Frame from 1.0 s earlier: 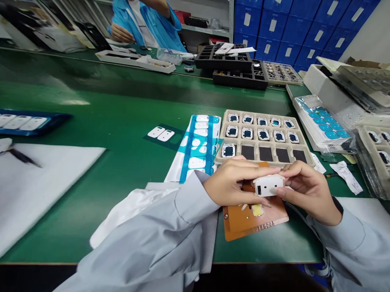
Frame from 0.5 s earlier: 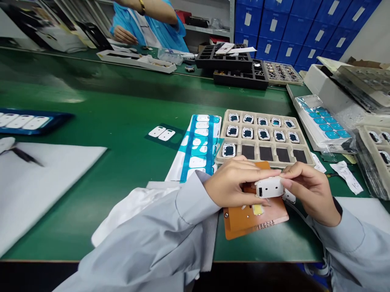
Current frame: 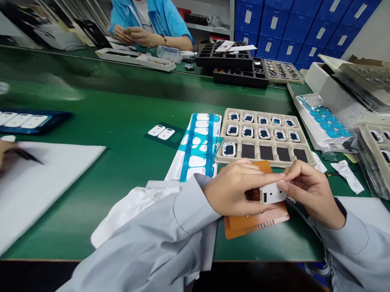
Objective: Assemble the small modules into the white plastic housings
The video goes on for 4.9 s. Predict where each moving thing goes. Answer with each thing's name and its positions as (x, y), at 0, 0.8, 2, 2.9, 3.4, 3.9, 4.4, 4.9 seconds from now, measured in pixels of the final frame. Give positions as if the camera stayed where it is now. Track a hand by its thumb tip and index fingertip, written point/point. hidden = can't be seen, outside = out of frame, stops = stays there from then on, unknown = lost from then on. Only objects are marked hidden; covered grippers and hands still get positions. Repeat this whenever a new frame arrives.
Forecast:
white plastic housing: (272, 193) (276, 193) (271, 179) (263, 211) (263, 213) (270, 201) (274, 192) (274, 193)
white film with black underside: (274, 193) (278, 193) (273, 179) (265, 212) (269, 207) (272, 201) (276, 192) (276, 193)
left hand: (276, 206)/(285, 180) (281, 203)/(289, 177) (286, 197)/(285, 165) (277, 236)/(280, 213) (277, 235)/(262, 219) (282, 255)/(281, 202) (286, 212)/(292, 180) (285, 209)/(291, 182)
right hand: (277, 184)/(287, 188) (268, 186)/(288, 182) (281, 183)/(275, 166) (276, 210)/(266, 216) (269, 213)/(267, 219) (278, 214)/(270, 213) (279, 200)/(273, 206) (280, 202)/(274, 205)

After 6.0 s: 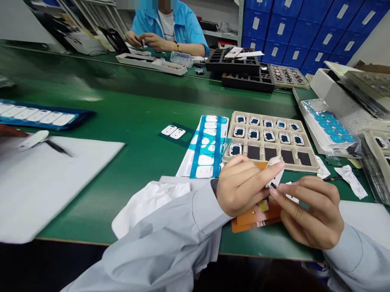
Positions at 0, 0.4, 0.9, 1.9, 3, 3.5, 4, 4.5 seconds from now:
white plastic housing: (275, 171) (279, 172) (290, 183) (285, 193) (266, 216) (271, 214) (277, 212) (282, 211)
white film with black underside: (276, 177) (277, 176) (282, 181) (283, 191) (273, 210) (278, 205) (296, 216) (326, 190)
left hand: (276, 183)/(284, 167) (283, 186)/(284, 165) (291, 195)/(289, 166) (281, 204)/(296, 179) (272, 225)/(268, 223) (276, 226)/(285, 219) (274, 225)/(293, 204) (272, 224)/(294, 203)
right hand: (284, 200)/(270, 197) (294, 192)/(282, 188) (283, 190)/(288, 172) (289, 199)/(281, 199) (257, 246)/(274, 225) (287, 222)/(277, 219) (316, 213)/(315, 227) (339, 179)/(352, 178)

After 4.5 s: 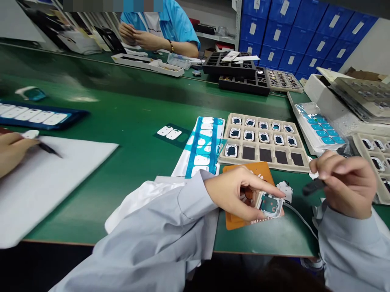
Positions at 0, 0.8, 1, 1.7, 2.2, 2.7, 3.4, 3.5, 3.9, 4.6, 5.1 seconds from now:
white plastic housing: (269, 204) (269, 181) (273, 183) (225, 153) (137, 128) (139, 121) (129, 105) stops
white film with black underside: (313, 187) (286, 191) (286, 192) (285, 192) (288, 195) (288, 196) (287, 195) (287, 194) stops
white film with black underside: (173, 134) (173, 134) (173, 134) (173, 134) hidden hidden (173, 123) (173, 122) (172, 123) (212, 130) (263, 140)
short transparent blue backing strip: (173, 135) (173, 135) (173, 135) (173, 135) (173, 135) (173, 135) (174, 124) (174, 123) (174, 125) (198, 100) (258, 135)
left hand: (263, 220)/(285, 201) (265, 190)/(281, 173) (269, 191)/(282, 176) (259, 147)/(249, 145) (169, 124)/(162, 123) (176, 132)/(171, 129) (186, 131)/(177, 129) (184, 130)/(174, 125) (184, 135)/(173, 130) (217, 119)/(217, 107) (246, 158)/(248, 138)
right hand: (324, 176)/(335, 175) (287, 187)/(282, 186) (287, 187)/(283, 189) (289, 188)/(285, 194) (284, 190)/(284, 194) (283, 192)/(284, 195) (281, 187)/(282, 188) (280, 183)/(281, 185) (278, 184)/(279, 186) (271, 157)/(269, 149) (262, 143)/(268, 133)

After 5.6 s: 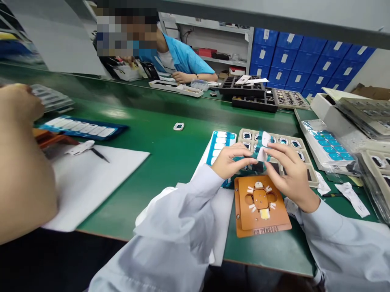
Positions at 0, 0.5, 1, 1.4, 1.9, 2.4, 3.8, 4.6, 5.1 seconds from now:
white plastic housing: (242, 163) (242, 163) (242, 163) (242, 163) (242, 163) (243, 163) (273, 189) (272, 181) (262, 171)
white film with black underside: (263, 154) (263, 155) (275, 151) (279, 154) (276, 183) (277, 193) (298, 196) (290, 195) (279, 180)
short transparent blue backing strip: (260, 151) (259, 155) (259, 155) (229, 141) (218, 142) stops
left hand: (259, 162)/(257, 163) (259, 163)/(262, 159) (254, 160)/(256, 152) (226, 135)/(222, 127) (221, 153)/(219, 147) (242, 176)/(243, 170) (272, 210)/(279, 173) (273, 197)/(283, 171) (277, 190)/(276, 172)
right hand: (270, 161)/(262, 152) (266, 161)/(269, 149) (280, 150)/(284, 143) (284, 152)/(280, 149) (289, 179)/(274, 172) (286, 188)/(274, 188) (291, 200)/(294, 198) (288, 198)/(292, 196) (279, 184)/(279, 179)

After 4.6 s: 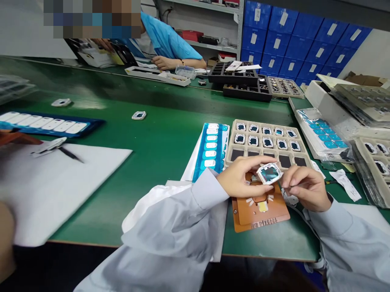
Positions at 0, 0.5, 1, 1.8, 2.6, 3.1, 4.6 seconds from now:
white plastic housing: (269, 174) (259, 163) (258, 157) (261, 159) (272, 165) (271, 168) (278, 179)
white film with black underside: (291, 188) (277, 173) (278, 175) (279, 167) (282, 168) (293, 164) (280, 180)
left hand: (271, 190)/(280, 163) (275, 182)/(273, 163) (275, 181)/(267, 180) (273, 170)/(262, 160) (270, 180)/(274, 156) (275, 185)/(275, 160) (281, 202)/(277, 173)
right hand: (287, 190)/(291, 188) (277, 176)/(276, 171) (277, 182)/(282, 175) (278, 177)/(286, 166) (280, 178)/(286, 168) (289, 176)/(297, 164) (282, 186)/(279, 182)

